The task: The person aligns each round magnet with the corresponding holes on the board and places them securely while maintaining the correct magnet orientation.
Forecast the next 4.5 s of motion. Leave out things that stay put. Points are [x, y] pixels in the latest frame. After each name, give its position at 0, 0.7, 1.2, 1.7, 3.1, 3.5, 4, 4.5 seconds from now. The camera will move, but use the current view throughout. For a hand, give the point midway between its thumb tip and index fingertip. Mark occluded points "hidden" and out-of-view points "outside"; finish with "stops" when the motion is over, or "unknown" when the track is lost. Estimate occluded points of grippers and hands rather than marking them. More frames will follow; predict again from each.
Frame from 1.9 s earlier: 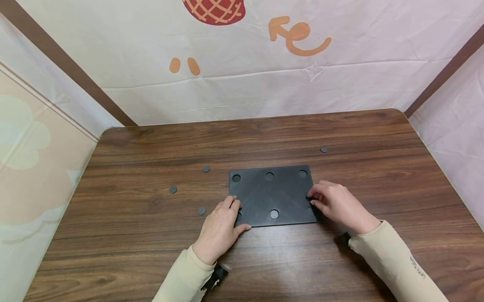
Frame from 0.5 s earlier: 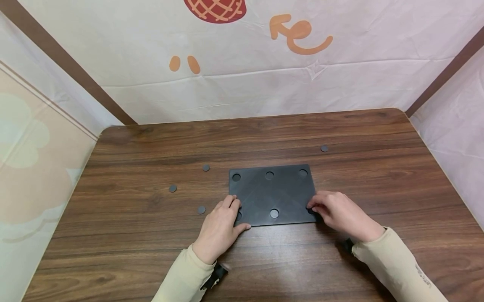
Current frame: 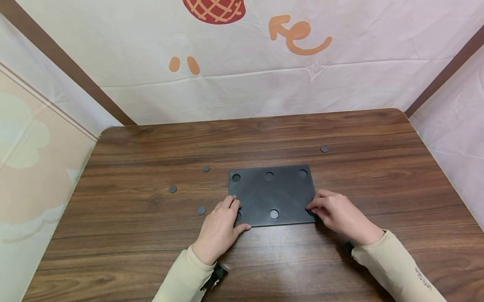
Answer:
right hand: [300, 210] [300, 212] [300, 212] [299, 208] [306, 179] [309, 173] [309, 169] [309, 163]

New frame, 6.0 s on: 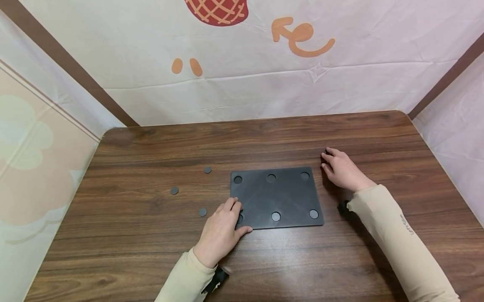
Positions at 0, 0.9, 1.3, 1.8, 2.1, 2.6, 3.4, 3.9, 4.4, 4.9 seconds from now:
round dark gray magnet: hidden hidden [325, 162] [325, 162] [323, 164] [320, 166] [313, 169] [305, 173] stops
right hand: [312, 159] [315, 162] [316, 162] [316, 162] [315, 163] [312, 166] [304, 169] [297, 174] stops

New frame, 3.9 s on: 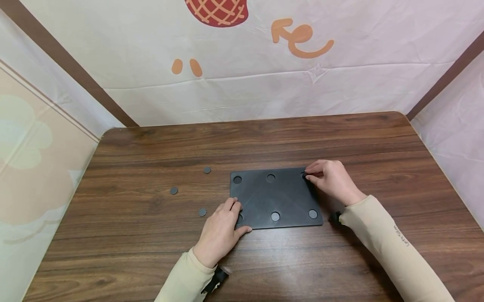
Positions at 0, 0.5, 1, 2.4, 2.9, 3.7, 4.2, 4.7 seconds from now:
right hand: [296, 174] [294, 176] [294, 176] [297, 177] [298, 180] [294, 194] [293, 201] [293, 207]

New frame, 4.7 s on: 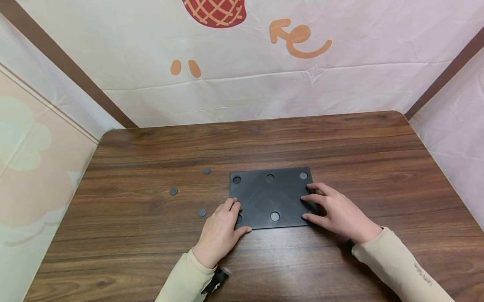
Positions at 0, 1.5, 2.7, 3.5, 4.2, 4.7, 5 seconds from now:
left hand: [237, 219] [237, 219] [230, 217] [211, 212] [198, 212] [195, 211] [194, 210]
right hand: [293, 207] [297, 216] stops

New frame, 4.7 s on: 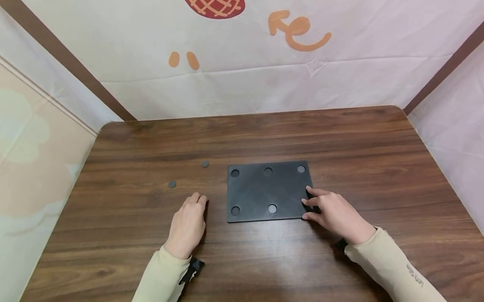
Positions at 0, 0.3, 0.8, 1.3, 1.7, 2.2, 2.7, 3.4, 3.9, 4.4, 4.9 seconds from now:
round dark gray magnet: hidden hidden hidden hidden hidden hidden [226, 203] [233, 205] [237, 208] stops
left hand: [193, 205] [192, 204] [193, 203] [193, 205] [196, 206] [207, 205] [218, 205] [223, 206] [226, 208] stops

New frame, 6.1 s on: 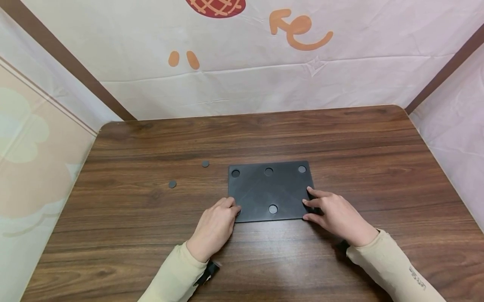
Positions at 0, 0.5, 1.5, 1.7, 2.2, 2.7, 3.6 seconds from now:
left hand: [228, 212] [230, 216] [230, 208] [228, 206] [217, 199] [209, 196] [195, 190]

